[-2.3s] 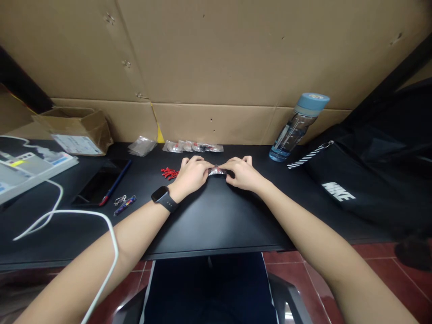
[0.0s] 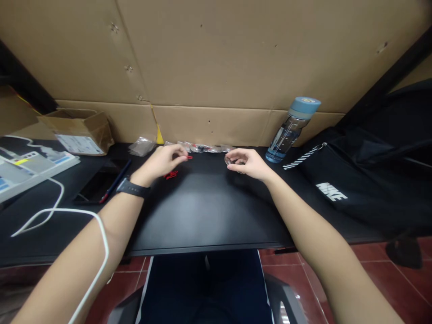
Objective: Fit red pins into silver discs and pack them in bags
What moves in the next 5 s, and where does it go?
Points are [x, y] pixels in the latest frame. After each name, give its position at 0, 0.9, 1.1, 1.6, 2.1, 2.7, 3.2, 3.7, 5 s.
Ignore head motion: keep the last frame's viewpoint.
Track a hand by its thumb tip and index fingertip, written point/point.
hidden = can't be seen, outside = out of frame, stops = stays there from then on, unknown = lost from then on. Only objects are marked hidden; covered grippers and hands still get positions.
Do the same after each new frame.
silver disc: [230, 161] [219, 167] [216, 168] [215, 166] [215, 167] [215, 168] [213, 169] stops
red pin: [188, 157] [214, 166] [211, 167] [210, 166] [209, 166] [210, 168] [207, 168] [208, 168] [214, 170]
left hand: [189, 159]/[188, 159] [215, 168]/[215, 167] [215, 167]/[215, 168] [213, 166]/[214, 168] [212, 166]/[212, 168] [212, 167]/[213, 167] [211, 169]/[212, 171] stops
right hand: [228, 168]/[227, 158] [220, 175]/[217, 157] [218, 176]/[216, 158] [216, 174]/[216, 159] [217, 165]/[215, 159] [217, 166]/[215, 161] [214, 174]/[215, 163] [213, 177]/[215, 162] [212, 180]/[213, 163]

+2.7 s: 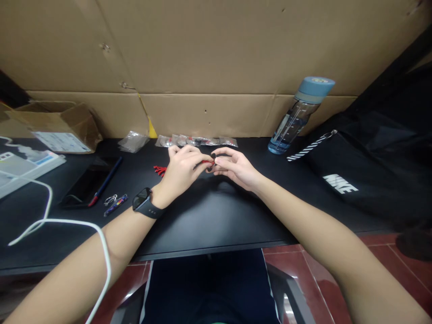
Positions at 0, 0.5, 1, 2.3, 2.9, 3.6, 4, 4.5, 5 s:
silver disc: [213, 163] [211, 164] [212, 163] [211, 165] [209, 168] [225, 168] [229, 162] [226, 161] [226, 161]
red pin: [209, 163] [206, 163] [206, 163] [213, 165] [214, 168] [224, 165] [229, 160] [225, 159] [224, 161]
red pin: hidden hidden hidden hidden hidden hidden hidden [156, 165] [191, 156]
left hand: [210, 162]/[212, 162] [209, 164]/[210, 166] [208, 165]/[211, 165] [209, 167]/[210, 168] [209, 166]/[209, 168] [163, 181]/[170, 167] [156, 172]/[163, 163] [155, 166]/[154, 165] [193, 157]/[186, 157]
right hand: [216, 161]/[214, 155] [213, 170]/[213, 158] [211, 173]/[214, 156] [211, 176]/[212, 157] [211, 179]/[210, 163] [225, 176]/[216, 167] [229, 169]/[221, 159] [228, 166]/[223, 158] [240, 166]/[236, 155]

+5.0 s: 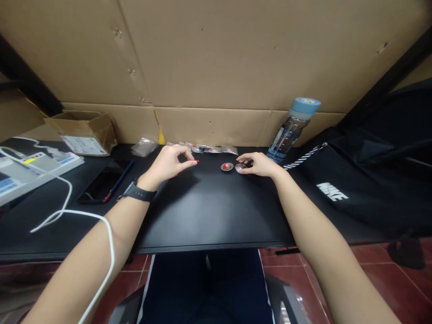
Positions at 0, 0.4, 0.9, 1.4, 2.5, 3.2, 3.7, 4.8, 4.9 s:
silver disc: [240, 167] [241, 168] [230, 160] [216, 167] [213, 172] [213, 172] [217, 166] stops
red pin: [196, 161] [205, 167] [211, 167] [213, 167] [211, 170] [211, 170] [213, 165] stops
left hand: [197, 162]/[191, 162] [208, 169]/[208, 167] [213, 169]/[213, 166] [216, 168]/[217, 169] [214, 174]/[213, 176] [212, 172]/[213, 175] [214, 173]/[218, 161] [218, 175]/[220, 162] [218, 175]/[219, 162]
right hand: [240, 173]/[236, 162] [242, 173]/[238, 164] [230, 169]/[228, 156] [220, 175]/[218, 156] [214, 184]/[212, 162] [214, 184]/[214, 158] [218, 162]/[219, 155] [216, 167]/[219, 171] [216, 167]/[219, 171]

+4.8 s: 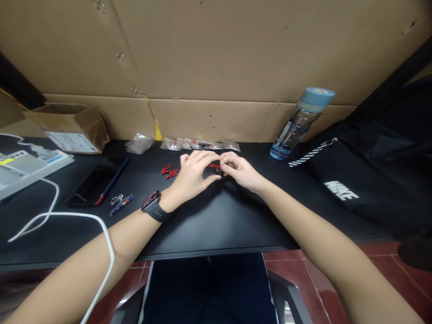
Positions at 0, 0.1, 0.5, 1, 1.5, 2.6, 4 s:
silver disc: [221, 167] [220, 167] [221, 170] [215, 170] [217, 181] [221, 190] [211, 180]
red pin: [215, 167] [214, 166] [215, 168] [221, 169] [220, 180] [220, 185] [211, 177]
left hand: [219, 174]/[222, 160] [220, 174]/[221, 160] [220, 176]/[222, 163] [214, 178]/[219, 165] [219, 182]/[218, 184] [221, 188]/[224, 189] [214, 170]/[218, 164]
right hand: [218, 166]/[221, 170] [218, 166]/[221, 170] [220, 168]/[222, 173] [225, 167]/[226, 171] [222, 175]/[222, 178] [213, 159]/[213, 151] [224, 176]/[218, 156]

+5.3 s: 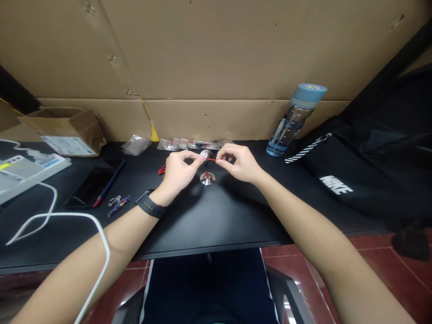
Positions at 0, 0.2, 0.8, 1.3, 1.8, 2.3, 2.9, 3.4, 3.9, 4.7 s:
silver disc: [205, 156] [203, 157] [226, 168] [225, 169] [225, 169] [225, 168] [224, 169] [226, 156] [222, 150] [209, 160]
silver disc: [207, 178] [207, 178] [207, 178] [207, 178] [207, 178] [207, 178] [207, 178] [208, 175] [206, 161] [206, 161]
red pin: [211, 159] [209, 160] [228, 165] [227, 166] [228, 166] [228, 166] [226, 165] [229, 154] [225, 148] [213, 159]
red pin: [207, 176] [207, 176] [207, 176] [207, 176] [207, 176] [207, 176] [207, 174] [207, 172] [201, 157] [204, 162]
small clear zip bag: hidden hidden hidden [133, 144] [137, 142] [103, 130] [212, 164] stops
left hand: [204, 156]/[203, 159] [204, 156]/[203, 160] [210, 172]/[209, 175] [192, 158]/[193, 156] [139, 144]/[137, 141] [112, 127]/[108, 121] [214, 174]/[219, 167] [209, 172]/[209, 174] [203, 157]/[204, 159] [210, 156]/[206, 154]
right hand: [217, 161]/[219, 164] [216, 162]/[217, 166] [230, 163]/[230, 164] [228, 166]/[228, 167] [228, 165]/[228, 167] [228, 167]/[227, 168] [229, 166]/[228, 167] [228, 154]/[230, 155] [226, 144]/[228, 147] [209, 165]/[214, 163]

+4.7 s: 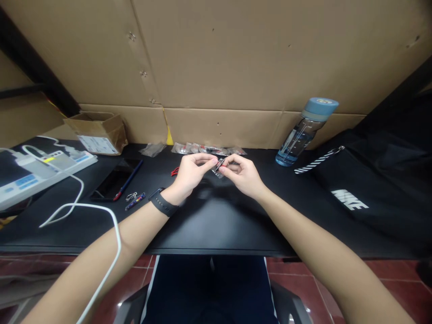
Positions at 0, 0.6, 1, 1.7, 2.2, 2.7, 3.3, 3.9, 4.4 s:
silver disc: [220, 165] [221, 170] [217, 185] [214, 185] [216, 187] [218, 182] [240, 165] [238, 173] [238, 173]
silver disc: [217, 166] [219, 171] [216, 185] [213, 185] [215, 187] [218, 182] [240, 166] [238, 174] [237, 174]
red pin: [223, 165] [224, 168] [221, 185] [218, 185] [220, 187] [223, 181] [244, 165] [240, 171] [239, 171]
red pin: [215, 167] [216, 170] [213, 186] [210, 185] [211, 183] [212, 183] [236, 168] [233, 171] [234, 172]
left hand: [221, 161]/[217, 159] [221, 174]/[217, 166] [216, 188]/[211, 177] [214, 187]/[209, 176] [214, 186]/[209, 176] [217, 176]/[212, 174] [223, 189]/[227, 180] stops
right hand: [220, 169]/[225, 168] [220, 172]/[225, 171] [218, 191]/[218, 183] [215, 190]/[211, 177] [218, 199]/[209, 179] [219, 191]/[214, 177] [239, 171]/[234, 161] [237, 178]/[233, 176] [233, 180]/[231, 175]

